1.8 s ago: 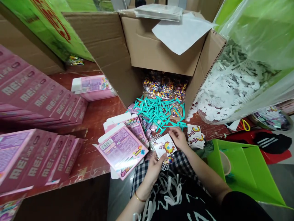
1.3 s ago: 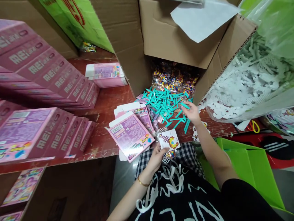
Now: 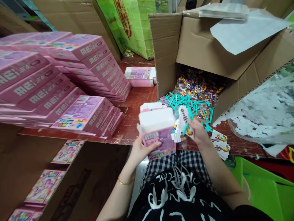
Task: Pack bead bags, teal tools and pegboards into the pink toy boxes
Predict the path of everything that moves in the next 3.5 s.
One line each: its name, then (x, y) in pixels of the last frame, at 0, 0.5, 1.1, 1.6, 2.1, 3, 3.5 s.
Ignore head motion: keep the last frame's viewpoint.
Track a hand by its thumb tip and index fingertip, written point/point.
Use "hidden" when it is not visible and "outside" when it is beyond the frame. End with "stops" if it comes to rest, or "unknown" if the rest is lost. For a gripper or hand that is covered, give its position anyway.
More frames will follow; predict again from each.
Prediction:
pink toy box: (158, 139) (175, 170) (176, 170) (178, 169) (177, 167) (178, 180) (180, 195)
bead bag with pegboard and pattern card: (183, 125) (183, 137) (177, 141) (175, 154) (173, 170) hidden hidden
teal plastic tool: (187, 124) (184, 135) (187, 141) (188, 154) (190, 170) hidden hidden
left hand: (160, 143)/(156, 137) (174, 163)/(171, 156) (172, 156)/(171, 151) (172, 156)/(173, 154) (167, 179)/(162, 159) (176, 161)/(171, 156) (171, 173)/(170, 171)
right hand: (185, 120)/(182, 114) (185, 133)/(189, 122) (186, 142)/(181, 135) (183, 159)/(185, 162) (199, 170)/(186, 162) (187, 161)/(188, 159) (187, 176)/(181, 168)

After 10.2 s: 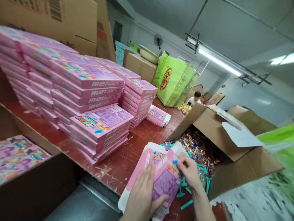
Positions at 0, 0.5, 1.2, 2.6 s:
pink toy box: (163, 180) (185, 217) outside outside
right hand: (173, 161)/(177, 169) (200, 219)/(205, 201) outside outside

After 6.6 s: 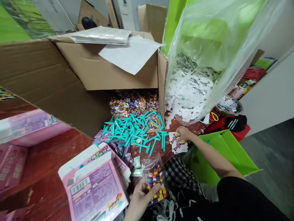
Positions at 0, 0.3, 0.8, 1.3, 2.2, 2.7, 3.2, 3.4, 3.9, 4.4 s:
pink toy box: (96, 193) (96, 193) (96, 193) (96, 193) (96, 193) (104, 196) outside (124, 216) outside outside
bead bag with pegboard and pattern card: (155, 180) (150, 182) (149, 174) (158, 166) (145, 184) (126, 168) outside outside (114, 205) hidden
teal plastic tool: hidden hidden hidden hidden (144, 173) (127, 169) (132, 217) outside (115, 213) hidden
left hand: (160, 183)/(158, 175) (155, 184)/(152, 177) (149, 172)/(145, 166) (158, 172)/(155, 163) (151, 186)/(145, 174) (101, 196)/(71, 199) outside outside (136, 217)/(131, 211) (128, 209)/(115, 201)
right hand: (177, 142)/(176, 132) (178, 140)/(176, 130) (178, 101)/(178, 104) (162, 158)/(162, 156) (155, 179)/(149, 174) (123, 169)/(125, 154) outside/(121, 197) outside/(101, 215) outside/(120, 210) (146, 191)/(144, 175)

